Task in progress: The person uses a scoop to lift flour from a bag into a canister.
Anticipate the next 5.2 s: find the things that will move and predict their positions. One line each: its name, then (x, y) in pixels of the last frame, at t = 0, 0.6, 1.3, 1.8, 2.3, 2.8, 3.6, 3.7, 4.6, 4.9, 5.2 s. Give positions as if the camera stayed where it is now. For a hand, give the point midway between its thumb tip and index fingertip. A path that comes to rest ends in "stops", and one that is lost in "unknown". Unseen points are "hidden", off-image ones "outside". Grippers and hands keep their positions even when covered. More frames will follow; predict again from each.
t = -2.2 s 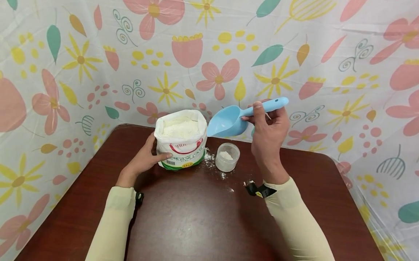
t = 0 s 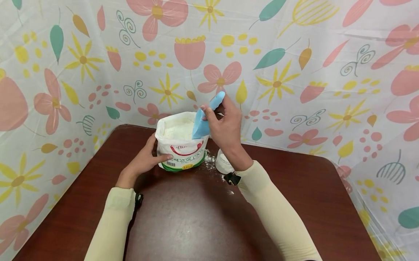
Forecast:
right hand: (212, 104) (206, 108) (206, 109) (209, 111) (211, 112) (213, 111) (218, 113) (218, 113) (225, 111) (228, 110) (231, 109)

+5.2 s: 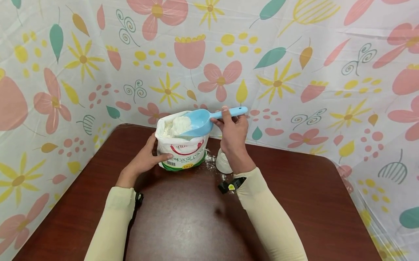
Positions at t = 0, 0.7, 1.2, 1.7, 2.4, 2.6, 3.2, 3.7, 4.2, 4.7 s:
light blue plastic scoop: (204, 121) (208, 118) (218, 116) (229, 118) (243, 128) (248, 131) (260, 140) (263, 147) (261, 149) (260, 150)
right hand: (231, 108) (239, 105) (252, 105) (265, 108) (278, 120) (283, 124) (295, 132) (296, 139) (293, 140) (289, 140)

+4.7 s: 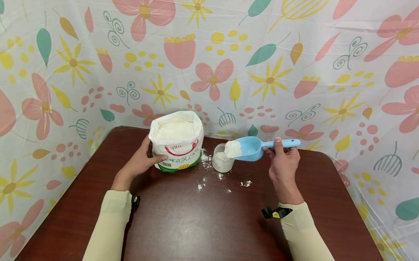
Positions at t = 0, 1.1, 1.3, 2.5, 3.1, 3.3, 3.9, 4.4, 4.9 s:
light blue plastic scoop: (255, 148) (251, 146) (250, 146) (243, 144) (236, 143) (236, 142) (240, 142) (249, 144) (254, 156)
right hand: (284, 137) (277, 134) (275, 133) (259, 132) (248, 130) (247, 130) (256, 130) (276, 126) (284, 132)

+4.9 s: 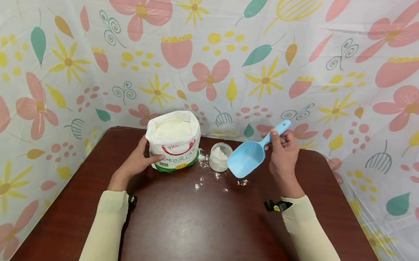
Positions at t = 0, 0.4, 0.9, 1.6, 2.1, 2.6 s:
light blue plastic scoop: (251, 155) (251, 165) (250, 171) (245, 176) stops
right hand: (279, 131) (274, 137) (262, 144) (251, 150) (251, 152) (255, 152)

